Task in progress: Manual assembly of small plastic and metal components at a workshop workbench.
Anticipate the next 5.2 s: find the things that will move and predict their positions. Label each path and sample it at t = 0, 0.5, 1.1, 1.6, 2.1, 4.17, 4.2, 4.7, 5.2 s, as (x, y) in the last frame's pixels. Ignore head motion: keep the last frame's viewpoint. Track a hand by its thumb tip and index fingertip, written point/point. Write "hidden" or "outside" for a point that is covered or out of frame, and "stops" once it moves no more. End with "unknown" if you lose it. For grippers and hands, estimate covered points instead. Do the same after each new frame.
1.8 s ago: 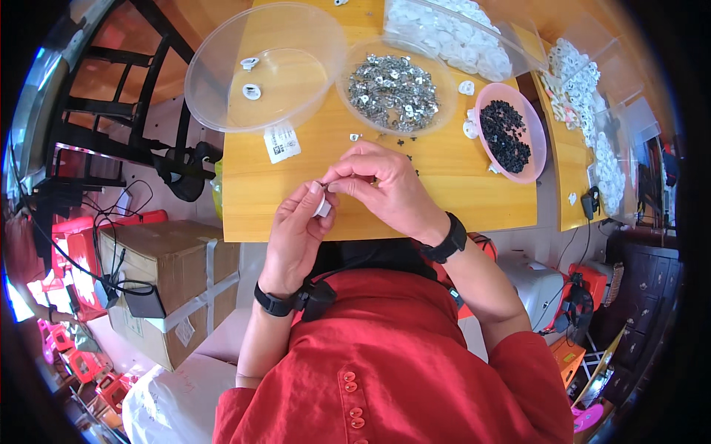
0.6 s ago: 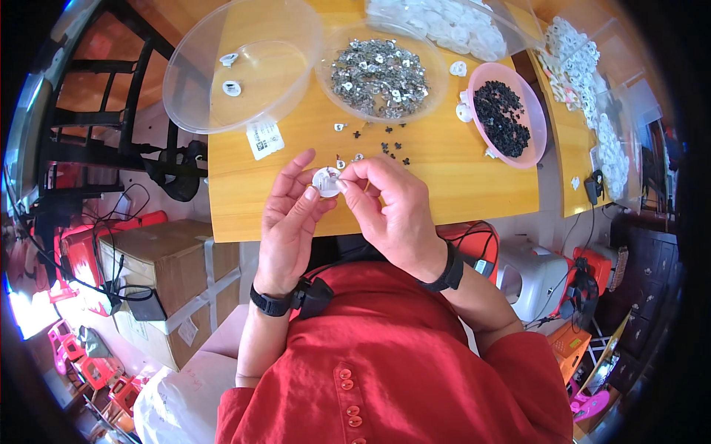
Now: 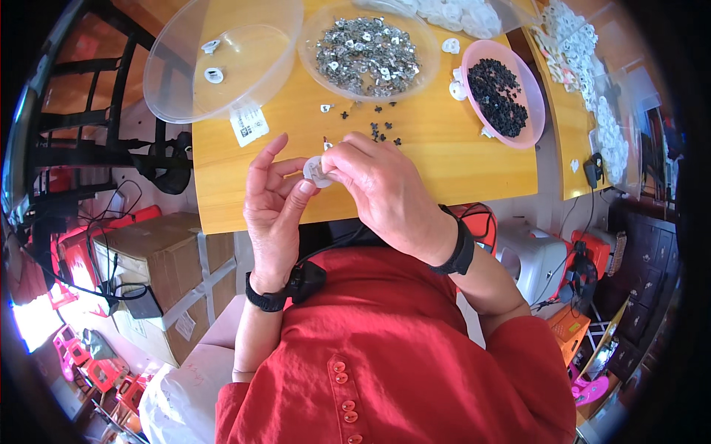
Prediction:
white plastic disc: (318, 171) (316, 171) (301, 160) (284, 157) (283, 158) (364, 168) (364, 169) (351, 171) (346, 181)
small metal insert: (321, 171) (319, 172) (304, 162) (288, 161) (285, 161) hidden hidden hidden hidden
small black cross-shaped piece: hidden hidden hidden hidden hidden (373, 153) (373, 155) (361, 157) (352, 168)
left hand: (310, 181)/(281, 138) (309, 180)/(279, 138) (294, 167)/(281, 134) (274, 162)/(286, 141) (274, 162)/(289, 142) (360, 153)/(368, 151) (361, 154)/(369, 152) (348, 155)/(351, 157) (340, 168)/(344, 168)
right hand: (343, 177)/(336, 173) (336, 179)/(330, 180) (308, 158)/(310, 157) (293, 158)/(300, 158) (297, 161)/(299, 161) (385, 160)/(387, 149) (385, 163)/(385, 151) (387, 164)/(389, 158) (365, 181)/(367, 173)

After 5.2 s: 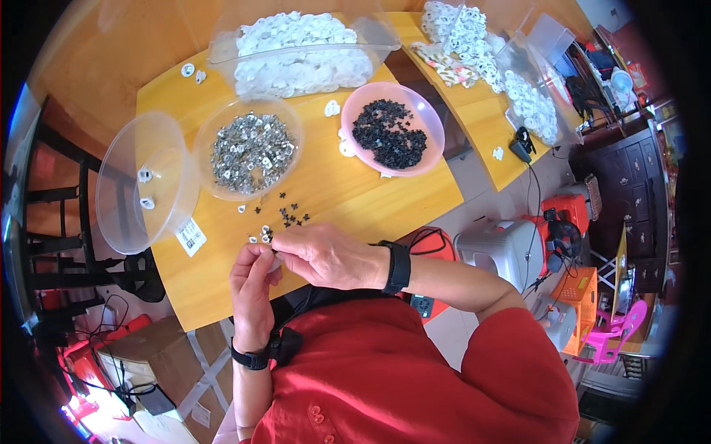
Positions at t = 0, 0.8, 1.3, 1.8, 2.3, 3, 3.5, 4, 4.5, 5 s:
white plastic disc: (274, 262) (283, 256) (271, 243) (267, 242) (285, 243) (275, 242) (273, 244) (272, 241) (269, 245) (269, 250)
left hand: (266, 253)/(269, 252) (265, 247)/(277, 246) (248, 249)/(261, 229) (249, 250)/(256, 232) (273, 248)/(276, 232) (259, 249)/(265, 230) (259, 251)/(266, 233) (257, 248)/(262, 233) (254, 255)/(261, 232) (261, 258)/(260, 241)
right hand: (285, 259)/(284, 252) (288, 247)/(281, 242) (278, 250)/(283, 244) (271, 252)/(278, 245) (293, 244)/(290, 234) (282, 246)/(282, 241) (280, 247)/(282, 240) (290, 245)/(291, 234) (279, 251)/(281, 244) (279, 254)/(281, 249)

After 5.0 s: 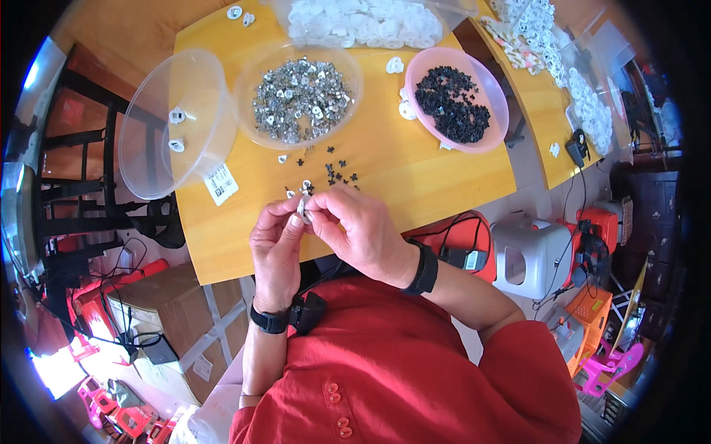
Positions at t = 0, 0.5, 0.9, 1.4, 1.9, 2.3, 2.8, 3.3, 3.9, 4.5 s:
white plastic disc: (303, 209) (301, 207) (305, 208) (307, 205) (312, 210) (201, 123) (176, 106) stops
white plastic disc: (394, 65) (394, 65) (394, 65) (394, 65) (394, 65) (394, 65) (394, 65) (349, 125) (289, 214) (268, 225)
left hand: (296, 218)/(297, 199) (294, 218)/(295, 196) (300, 219)/(301, 196) (289, 214)/(298, 193) (294, 222)/(302, 201) (164, 151)/(179, 120) (278, 217)/(280, 207) (283, 222)/(284, 212) (278, 217)/(285, 194) (259, 228)/(262, 208)
right hand: (317, 216)/(321, 211) (309, 218)/(315, 210) (314, 216)/(318, 211) (337, 210)/(327, 197) (321, 236)/(301, 214) (353, 192)/(357, 185) (462, 98)/(464, 96) (398, 67)/(397, 69) (297, 226)/(291, 214) (296, 190)/(298, 191)

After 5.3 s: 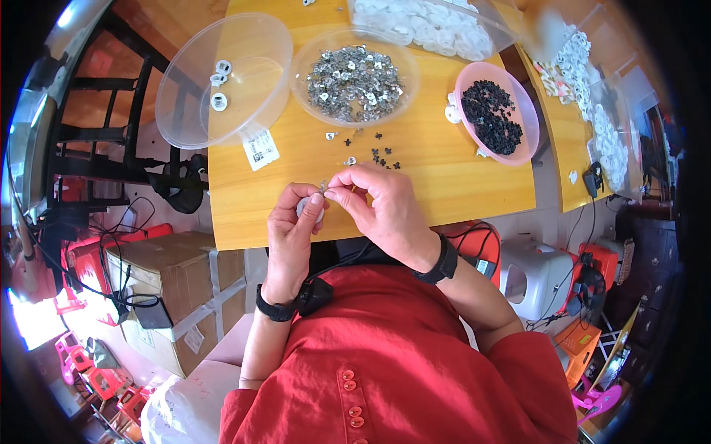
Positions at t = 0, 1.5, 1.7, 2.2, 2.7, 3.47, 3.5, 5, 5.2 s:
white plastic disc: (309, 210) (321, 190) (324, 195) (326, 196) (325, 197) (319, 194) (319, 193) (301, 188) (301, 190)
small metal insert: (322, 190) (330, 186) (331, 190) (330, 193) (327, 196) (322, 194) (321, 194) (302, 193) (304, 194)
left hand: (318, 195)/(321, 197) (301, 192)/(313, 169) (303, 192)/(319, 181) (305, 194)/(323, 184) (306, 193)/(324, 184) (295, 188)/(317, 181) (296, 188)/(319, 181) (289, 192)/(306, 174) (290, 191)/(308, 178)
right hand: (336, 192)/(343, 192) (342, 192)/(348, 188) (346, 192)/(346, 188) (348, 199)/(344, 195) (343, 204)/(333, 199) (333, 195)/(332, 187) (329, 194)/(329, 188) (312, 193)/(317, 189) (315, 201)/(320, 193)

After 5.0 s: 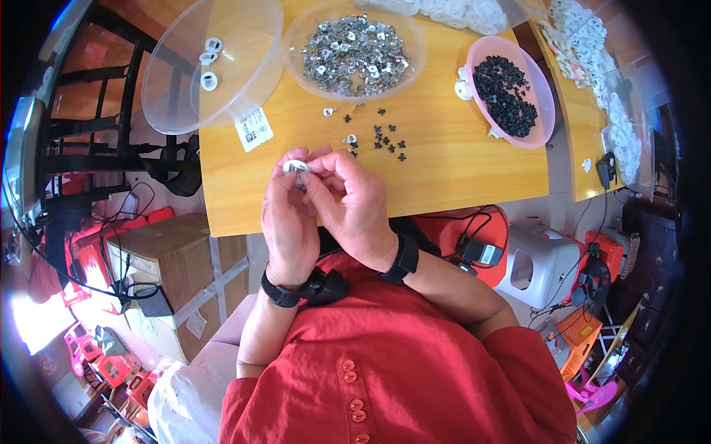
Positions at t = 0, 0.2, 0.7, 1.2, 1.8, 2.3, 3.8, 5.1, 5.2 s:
white plastic disc: (295, 170) (296, 173) (295, 171) (324, 175) (351, 195) hidden hidden hidden hidden
small metal insert: (298, 174) (300, 176) (299, 174) (324, 176) hidden hidden hidden hidden hidden
small black cross-shaped piece: (401, 157) (401, 157) (401, 157) (403, 156) (404, 156) (377, 173) (350, 167) stops
left hand: (284, 173)/(302, 154) (285, 172)/(304, 158) (283, 177)/(295, 157) (304, 174)/(325, 152) (347, 177)/(357, 187) (363, 172)/(370, 177) (336, 170)/(341, 171) stops
right hand: (309, 175)/(314, 171) (312, 183)/(317, 175) (315, 180)/(317, 172) (370, 171)/(372, 159) (403, 164)/(410, 158) (389, 178)/(386, 170) (368, 165)/(372, 160) (363, 174)/(366, 172) (363, 173)/(367, 171)

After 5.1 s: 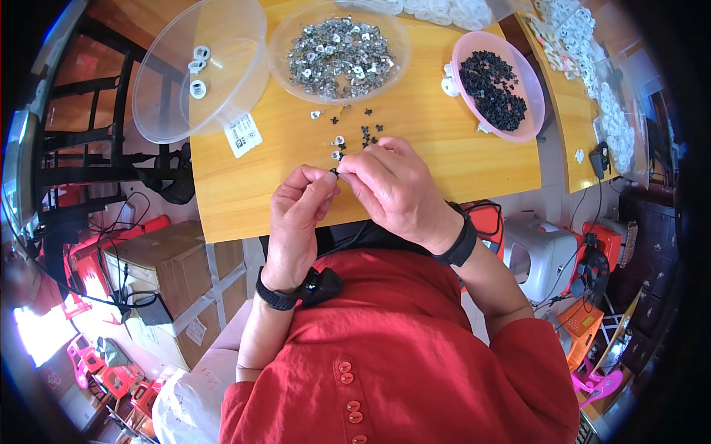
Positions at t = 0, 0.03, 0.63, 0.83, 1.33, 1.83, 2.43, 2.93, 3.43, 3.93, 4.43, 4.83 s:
white plastic disc: hidden hidden hidden (307, 188) (315, 190) (311, 171) (303, 172) (307, 174) (271, 125) (233, 41) stops
white plastic disc: (449, 85) (449, 85) (449, 85) (449, 85) (449, 85) (449, 85) (449, 85) (449, 85) (449, 85) (449, 85) (417, 105) (406, 112)
small black cross-shaped piece: (334, 172) (334, 172) (334, 173) (335, 174) (343, 179) (317, 169) hidden hidden hidden hidden hidden hidden
left hand: (326, 176)/(329, 179) (326, 176)/(330, 179) (323, 177)/(330, 176) (328, 180)/(331, 179) (328, 183)/(337, 180) (289, 170)/(310, 151) (287, 182)/(295, 169) (301, 183)/(301, 166) (247, 128)/(256, 107) (283, 138)/(295, 132) (321, 172)/(329, 168) (318, 173)/(327, 169)
right hand: (350, 175)/(353, 173) (350, 175)/(354, 172) (350, 178)/(352, 173) (356, 174)/(353, 170) (359, 178)/(356, 173) (330, 177)/(339, 171) (316, 183)/(323, 176) (319, 187)/(323, 179) (368, 160)/(366, 145) (459, 88)/(454, 81) (425, 94)/(419, 88) (431, 113)/(421, 104)

